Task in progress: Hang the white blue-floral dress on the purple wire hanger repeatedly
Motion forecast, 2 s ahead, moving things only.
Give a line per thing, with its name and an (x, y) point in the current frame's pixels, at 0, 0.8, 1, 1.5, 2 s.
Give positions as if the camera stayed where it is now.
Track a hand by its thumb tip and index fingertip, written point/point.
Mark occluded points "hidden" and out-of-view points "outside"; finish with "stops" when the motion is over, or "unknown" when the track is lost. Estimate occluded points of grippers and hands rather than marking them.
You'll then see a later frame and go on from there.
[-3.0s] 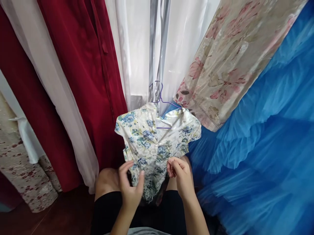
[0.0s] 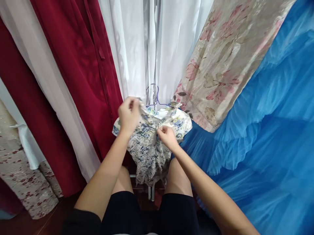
white blue-floral dress: (152, 145) (168, 154) (166, 165) (166, 175) (147, 155)
left hand: (136, 102)/(138, 105) (152, 146)/(154, 147) (168, 151)/(171, 153) (145, 179)/(136, 180) (121, 126)/(121, 126)
right hand: (158, 129)/(161, 133) (185, 156)/(185, 155) (174, 148)/(162, 151) (177, 145)/(177, 144) (163, 125)/(164, 129)

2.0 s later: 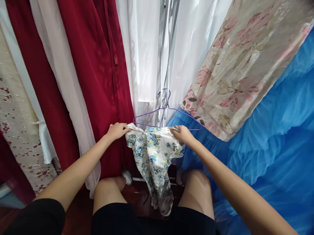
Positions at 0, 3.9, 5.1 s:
white blue-floral dress: (155, 159) (153, 156) (160, 152)
purple wire hanger: (167, 116) hidden (162, 111)
right hand: (172, 129)/(173, 133) (172, 167)/(170, 171) (163, 114)/(164, 117)

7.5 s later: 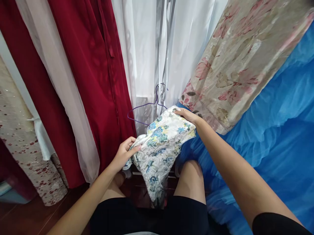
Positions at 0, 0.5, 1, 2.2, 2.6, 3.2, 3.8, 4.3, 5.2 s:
white blue-floral dress: (161, 149) (157, 142) (158, 146) (99, 195) (161, 157) (159, 148) (157, 153) (158, 154) (160, 146)
purple wire hanger: (153, 111) (153, 111) (157, 109) (117, 140) (173, 113) (163, 108) (168, 109) stops
left hand: (143, 148)/(140, 147) (127, 119)/(125, 116) (136, 109)/(134, 110) (133, 110)/(134, 129) (133, 128)/(147, 131) (147, 158)/(147, 153) (151, 178)/(148, 167) (148, 176)/(137, 167) (168, 150)/(170, 145)

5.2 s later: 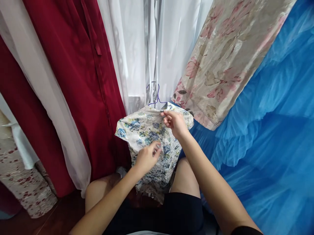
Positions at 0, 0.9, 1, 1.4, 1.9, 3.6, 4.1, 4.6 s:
white blue-floral dress: (153, 145) (157, 151) (162, 152) (172, 167) (172, 182) (157, 150) (158, 147) (155, 148)
right hand: (164, 110)/(162, 114) (164, 150)/(162, 155) (178, 154)/(175, 157) (178, 153)/(168, 158) (177, 153)/(177, 154) (182, 118)/(185, 111) (189, 114)/(184, 120) unknown

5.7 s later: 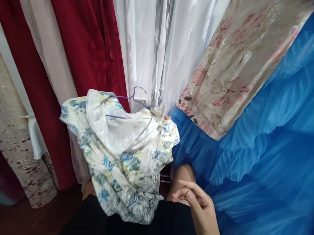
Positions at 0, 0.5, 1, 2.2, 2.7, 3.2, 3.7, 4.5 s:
white blue-floral dress: hidden hidden (148, 157) (150, 153) (149, 148) (157, 155) (152, 191) (146, 153)
right hand: (188, 192)/(180, 181) (177, 185)/(168, 186) (157, 164)/(158, 172) (153, 119)/(153, 123) (154, 135)/(155, 140) (165, 158)/(165, 164) (163, 167)/(161, 171) (163, 115)/(165, 117)

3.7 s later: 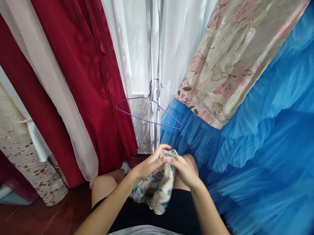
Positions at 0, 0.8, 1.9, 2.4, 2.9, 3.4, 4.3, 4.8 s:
white blue-floral dress: (157, 183) (149, 147) (152, 136) (101, 176) (160, 148) (161, 150) (162, 144) (158, 146)
purple wire hanger: (149, 109) (149, 109) (143, 93) (109, 125) (172, 101) (159, 110) stops
left hand: (169, 162)/(173, 154) (121, 134)/(116, 137) (126, 100)/(126, 101) unknown
right hand: (166, 159)/(165, 164) (163, 108)/(165, 110) (181, 94)/(176, 101) (159, 124)/(155, 123) (209, 118)/(205, 119) (200, 126)/(201, 125) (167, 148)/(166, 156) (165, 108)/(163, 112)

